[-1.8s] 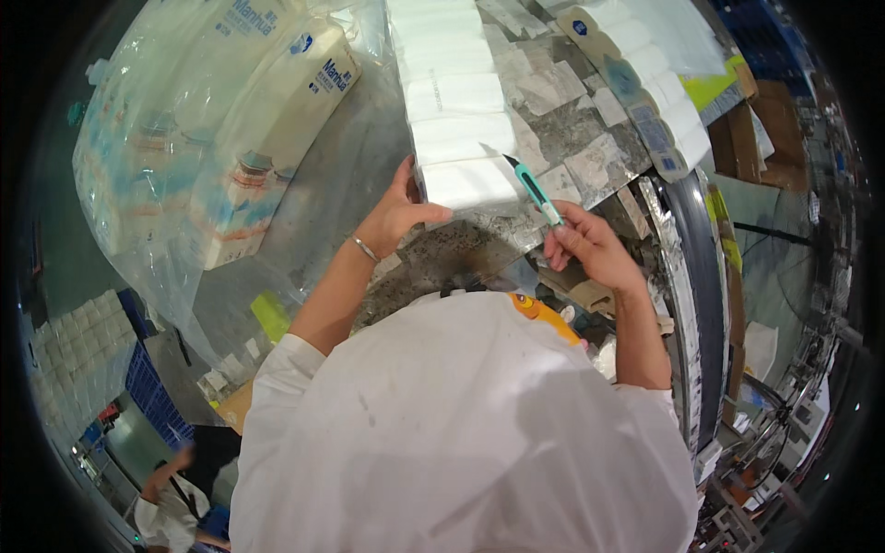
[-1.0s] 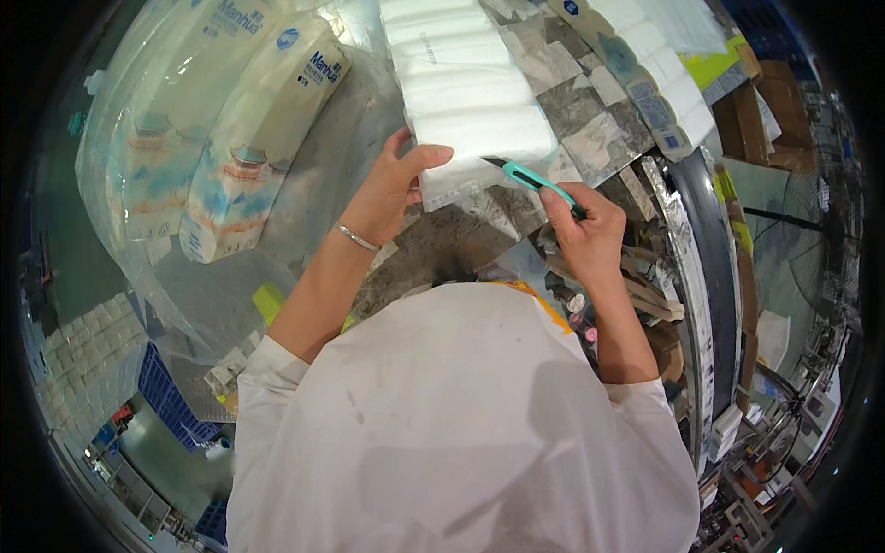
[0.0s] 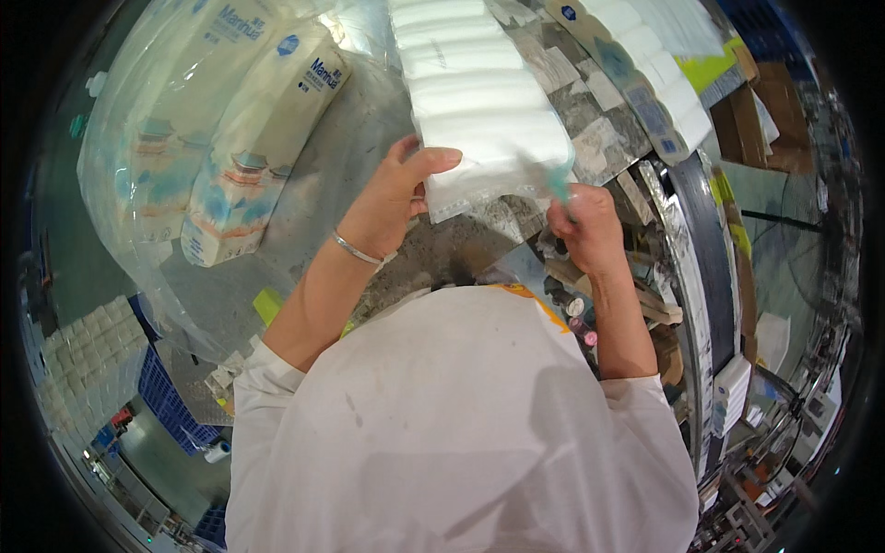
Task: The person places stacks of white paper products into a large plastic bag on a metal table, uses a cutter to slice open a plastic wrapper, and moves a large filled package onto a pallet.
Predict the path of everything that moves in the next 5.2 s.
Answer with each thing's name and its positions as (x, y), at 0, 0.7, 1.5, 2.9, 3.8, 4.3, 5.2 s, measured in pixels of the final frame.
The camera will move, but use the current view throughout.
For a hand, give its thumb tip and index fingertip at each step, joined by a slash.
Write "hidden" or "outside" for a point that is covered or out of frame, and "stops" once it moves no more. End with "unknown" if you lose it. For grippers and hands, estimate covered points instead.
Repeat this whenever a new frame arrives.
teal utility cutter: (553, 182) (541, 181) (569, 5) hidden hidden hidden hidden
large plastic bag filled with paper packs: (221, 135) (221, 135) (221, 135) (176, 101) (221, 76) (236, 87) (273, 211)
wrapped pack of white paper rolls: (470, 80) (472, 79) (459, 100) (256, 88) (228, 109) (262, 106) hidden
left hand: (451, 156)/(427, 143) (455, 156)/(435, 143) (454, 197)/(441, 175) (163, 269)/(160, 265) (212, 234)/(183, 251) (262, 222)/(262, 217) (284, 476)/(293, 470)
right hand: (559, 200)/(550, 211) (544, 192)/(555, 198) (576, 32)/(581, 23) (239, 108)/(300, 50) (342, 28)/(345, 3) (355, 58)/(351, 62) (510, 149)/(510, 139)

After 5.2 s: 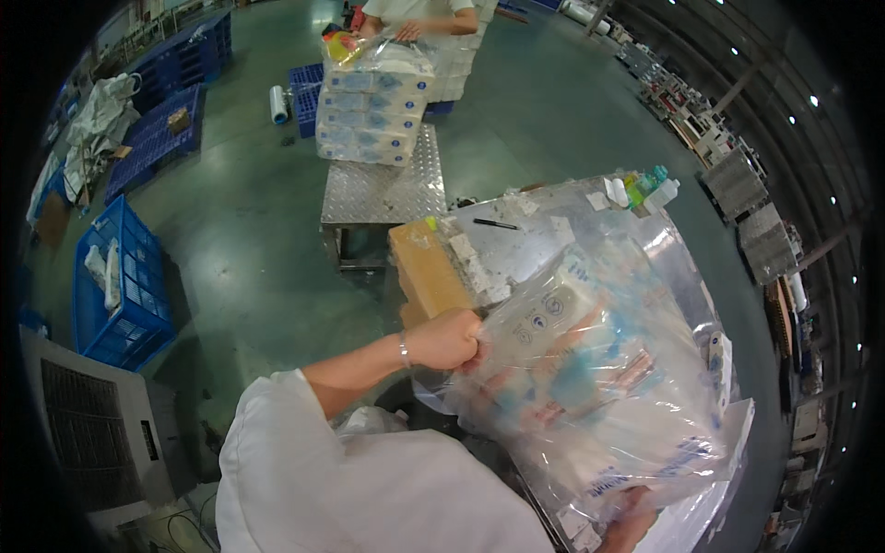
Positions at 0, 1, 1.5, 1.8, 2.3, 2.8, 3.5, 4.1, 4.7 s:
large plastic bag filled with paper packs: (595, 380) (241, 221) (321, 134) (348, 131) (370, 146) stops
wrapped pack of white paper rolls: (661, 518) (661, 518) (661, 518) (661, 518) (661, 518) (661, 518) (661, 518) (642, 495) (700, 444)
wrapped pack of white paper rolls: outside outside outside outside outside outside outside outside (611, 546)
left hand: (470, 353)/(474, 367) (131, 246)/(128, 237) (230, 135)/(228, 139) (271, 114)/(272, 114) (304, 112)/(294, 106) (473, 247)/(483, 243) (627, 429)/(627, 427) (640, 467)/(630, 472) (659, 415)/(654, 414)
right hand: (633, 497)/(634, 496) (374, 219)/(359, 216) (401, 145)/(391, 144) (395, 121)/(395, 126) (364, 301)/(369, 304) (410, 438)/(422, 437) (624, 549)/outside (621, 515)/(616, 513) (636, 552)/outside

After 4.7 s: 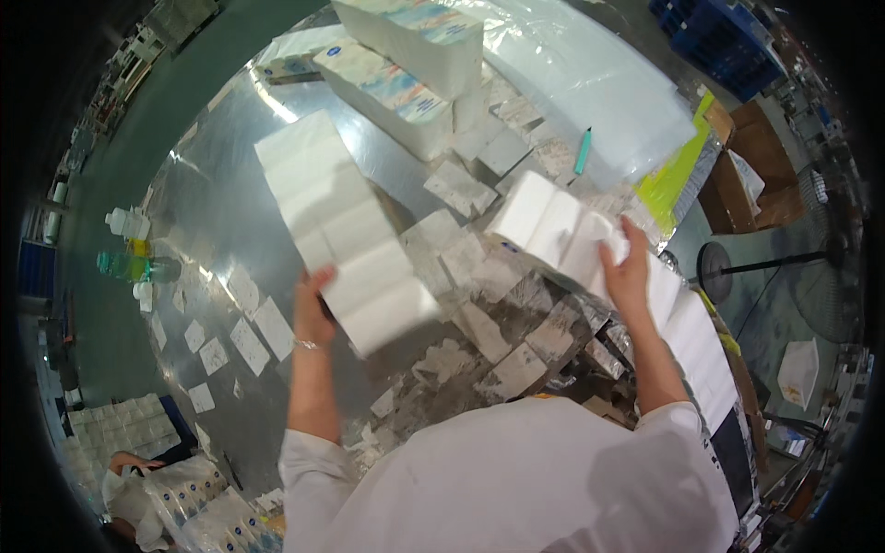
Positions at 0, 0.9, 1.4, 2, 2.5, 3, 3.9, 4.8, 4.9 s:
teal utility cutter: (584, 151) (584, 151) (584, 151) (584, 151) (584, 151) (569, 139) (489, 114) stops
wrapped pack of white paper rolls: (343, 232) (424, 81) (424, 81) (424, 81) (424, 81) (424, 81) (424, 81) hidden hidden
wrapped pack of white paper rolls: (581, 245) (461, 274) (337, 163) (354, 86) stops
wrapped pack of white paper rolls: (702, 359) (702, 359) (571, 248) (493, 286) (414, 314) (294, 176) (307, 144) stops
large clear plastic bag: hidden hidden hidden hidden hidden hidden (555, 80) (340, 376) (327, 378)
left hand: (326, 270)/(332, 261) (438, 286)/(454, 283) (290, 205)/(303, 197) (402, 251)/(404, 248) (379, 337)/(398, 314) (268, 161)/(278, 163) (370, 293)/(373, 292) (335, 443)/(344, 424) (332, 445)/(339, 426)
right hand: (603, 246)/(621, 222) (499, 274)/(493, 271) (648, 225)/(665, 200) (589, 259)/(592, 264) (461, 313)/(441, 260) (541, 148)/(547, 131) (610, 95)/(612, 102) (424, 372)/(434, 357) (423, 368)/(432, 361)

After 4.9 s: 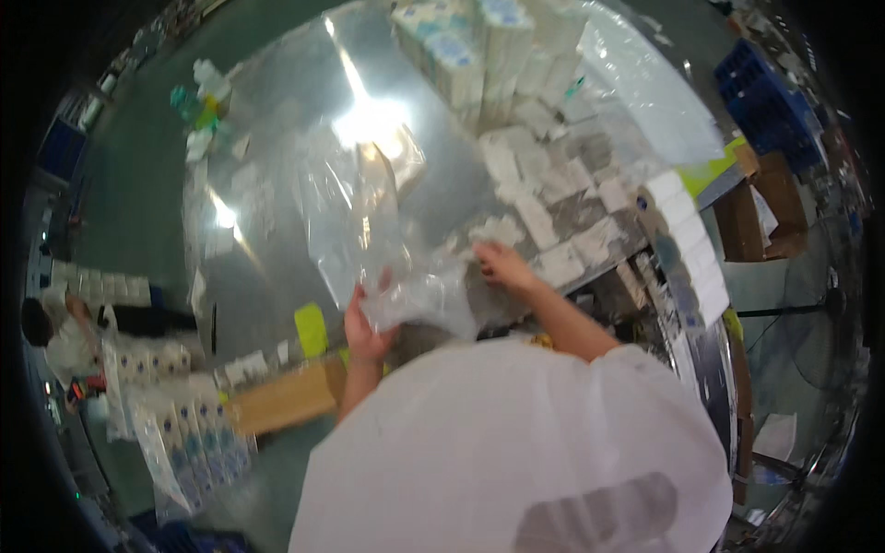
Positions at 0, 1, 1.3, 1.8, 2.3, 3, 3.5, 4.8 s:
large clear plastic bag: (380, 228) (415, 216) (395, 211) (371, 220) (382, 185) (348, 153) (416, 181) (416, 181)
wrapped pack of white paper rolls: (683, 252) (683, 252) (683, 252) (683, 252) (683, 252) (683, 252) (643, 166) (596, 196)
left hand: (359, 292)/(378, 271) (452, 245)/(455, 245) (418, 236)/(421, 241) (319, 250)/(316, 242) (248, 188)/(239, 180) (267, 356)/(264, 356) (396, 304)/(380, 264) (423, 277)/(410, 230)
right hand: (477, 245)/(478, 253) (457, 270)/(448, 227) (479, 244)/(484, 196) (445, 180)/(443, 178) (491, 114)/(505, 107) (529, 137)/(513, 121) (598, 166)/(611, 149) (634, 203)/(616, 204)

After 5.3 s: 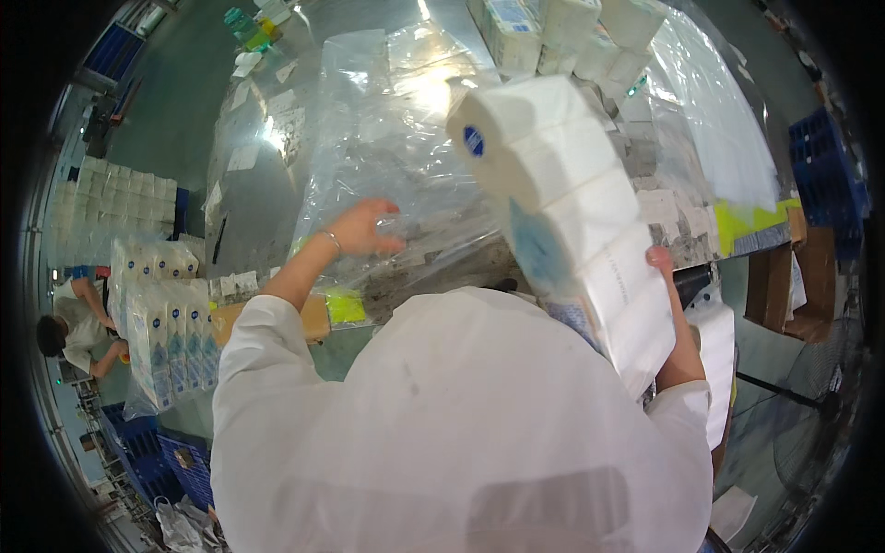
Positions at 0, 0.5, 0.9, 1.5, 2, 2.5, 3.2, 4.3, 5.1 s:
large clear plastic bag: (394, 152) (415, 143) (377, 166) (348, 72) (426, 113) (415, 131) (474, 116) (384, 128) (373, 117)
wrapped pack of white paper rolls: (574, 228) (495, 263) (431, 150) (388, 49) (372, 48) stops
wrapped pack of white paper rolls: (716, 366) (716, 366) (716, 366) (716, 366) (716, 366) (716, 366) (671, 194) (587, 232) (420, 103)
left hand: (387, 226)/(384, 216) (380, 126)/(388, 133) (458, 225)/(468, 207) (374, 212)/(400, 195) (356, 188)/(360, 193) (302, 218)/(303, 221) (586, 194)/(585, 176) (391, 207)/(379, 194) (341, 198)/(339, 183)
right hand: (664, 236)/(644, 226) (565, 235)/(539, 238) (465, 139)/(451, 137) (360, 56)/(389, 51) (326, 96)/(323, 60) (552, 159)/(566, 139) (657, 214)/(660, 223) (658, 255)/(633, 246) (434, 90)/(438, 92)

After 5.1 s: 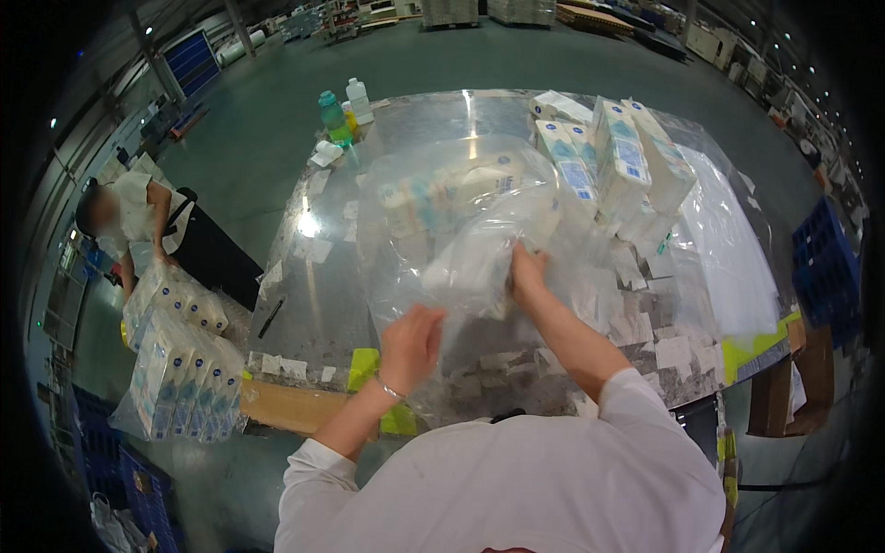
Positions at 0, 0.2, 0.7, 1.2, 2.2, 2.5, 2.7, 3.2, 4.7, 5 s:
wrapped pack of white paper rolls: (621, 159) (621, 159) (620, 153) (620, 188) (594, 296) (608, 326) (555, 329) (476, 291) (466, 211) (466, 211)
large clear plastic bag: (470, 263) (478, 256) (477, 255) (466, 256) (466, 256) (466, 256) (436, 257) (433, 258) (465, 267) (464, 247)
wrapped pack of white paper rolls: (491, 249) (475, 217) (463, 208) stops
left hand: (436, 329)/(439, 317) (460, 345)/(467, 336) (436, 368)/(438, 363) (462, 373)/(450, 333) (569, 259)/(571, 252) (445, 284)/(424, 236) (376, 227)/(355, 197) (432, 224)/(411, 215) (449, 352)/(452, 336) (493, 361)/(497, 345)
right hand: (510, 242)/(509, 243) (465, 252)/(466, 234) (623, 166)/(637, 160) (645, 182)/(636, 188) (641, 330)/(641, 271) (661, 347)/(642, 303) (612, 343)/(582, 300) (497, 270)/(482, 247) (624, 320)/(621, 320) (722, 361)/(730, 363)

